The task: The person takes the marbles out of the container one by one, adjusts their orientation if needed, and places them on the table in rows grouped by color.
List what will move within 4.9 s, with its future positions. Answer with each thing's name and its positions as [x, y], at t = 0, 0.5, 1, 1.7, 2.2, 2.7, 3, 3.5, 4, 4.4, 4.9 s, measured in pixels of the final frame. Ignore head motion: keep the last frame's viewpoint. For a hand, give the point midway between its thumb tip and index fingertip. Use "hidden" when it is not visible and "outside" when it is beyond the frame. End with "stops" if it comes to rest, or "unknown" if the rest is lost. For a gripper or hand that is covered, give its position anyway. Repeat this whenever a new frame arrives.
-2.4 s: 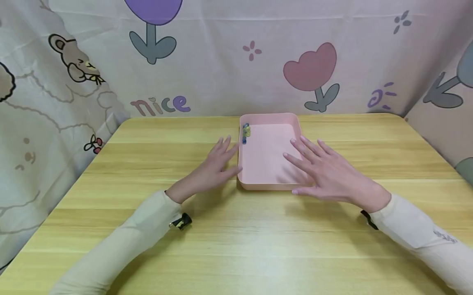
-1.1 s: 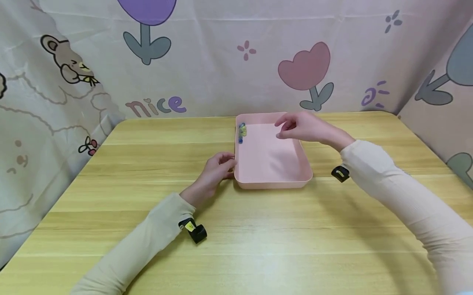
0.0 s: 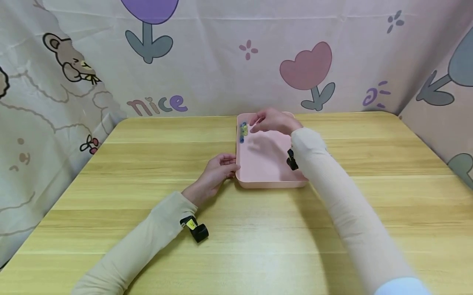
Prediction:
blue glass marble: [242, 140] [242, 140] [242, 140] hidden hidden hidden hidden [249, 122] [253, 115] [257, 114] [257, 114]
right hand: [247, 129] [242, 131] [241, 137] [238, 140] [239, 139] [242, 132] [245, 128] [246, 122] [249, 115] [253, 113] [254, 113]

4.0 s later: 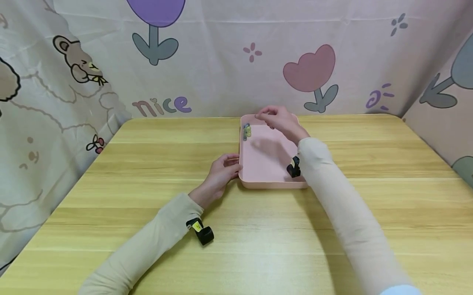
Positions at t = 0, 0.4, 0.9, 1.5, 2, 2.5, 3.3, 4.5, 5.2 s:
blue glass marble: [256, 116] [260, 115] [260, 115] [263, 119] [265, 124] [261, 140] [257, 164] [247, 202] [243, 207]
right hand: [252, 116] [257, 115] [258, 114] [260, 120] [263, 124] [258, 141] [255, 166] [244, 204] [240, 210]

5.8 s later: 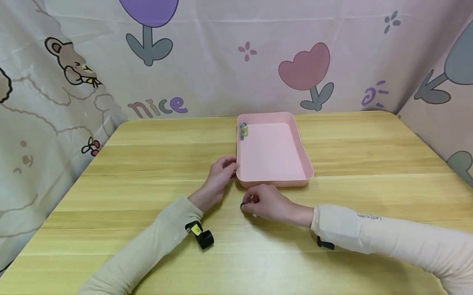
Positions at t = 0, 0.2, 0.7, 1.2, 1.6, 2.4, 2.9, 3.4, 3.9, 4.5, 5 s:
right hand: [240, 210] [240, 209] [239, 209] [245, 213] [239, 217] [239, 213] [240, 214] [252, 214] [260, 207] [258, 140] [251, 123]

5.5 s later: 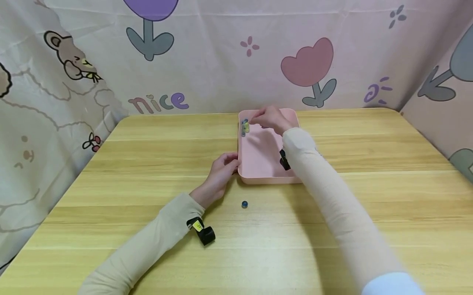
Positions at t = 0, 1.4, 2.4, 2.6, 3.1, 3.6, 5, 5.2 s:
gray-green glass marble: [243, 134] hidden hidden [243, 131] [247, 126] [254, 122] [267, 118] [267, 118]
right hand: [246, 122] [241, 132] [242, 134] [244, 132] [248, 127] [251, 123] [263, 119] [264, 119]

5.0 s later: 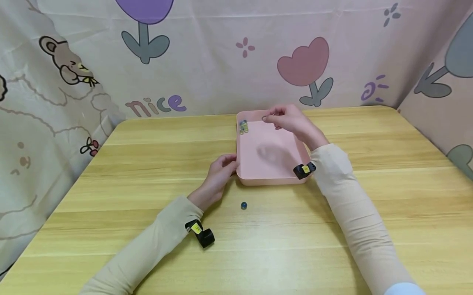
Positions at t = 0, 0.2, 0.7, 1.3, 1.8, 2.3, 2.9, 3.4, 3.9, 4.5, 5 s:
gray-green glass marble: [264, 119] [265, 119] [265, 125] [264, 139] [262, 158] [260, 177] [261, 195] [262, 201] stops
right hand: [261, 120] [261, 119] [262, 126] [261, 141] [259, 159] [258, 179] [257, 199] [258, 206] stops

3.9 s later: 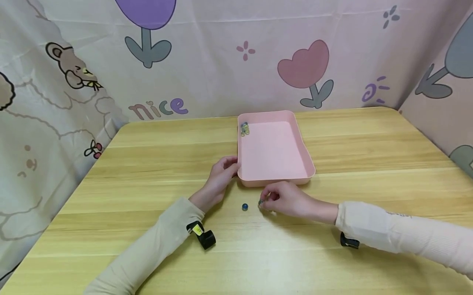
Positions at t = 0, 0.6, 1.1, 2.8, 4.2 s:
right hand: [258, 208] [256, 208] [257, 209] [256, 208] [272, 206]

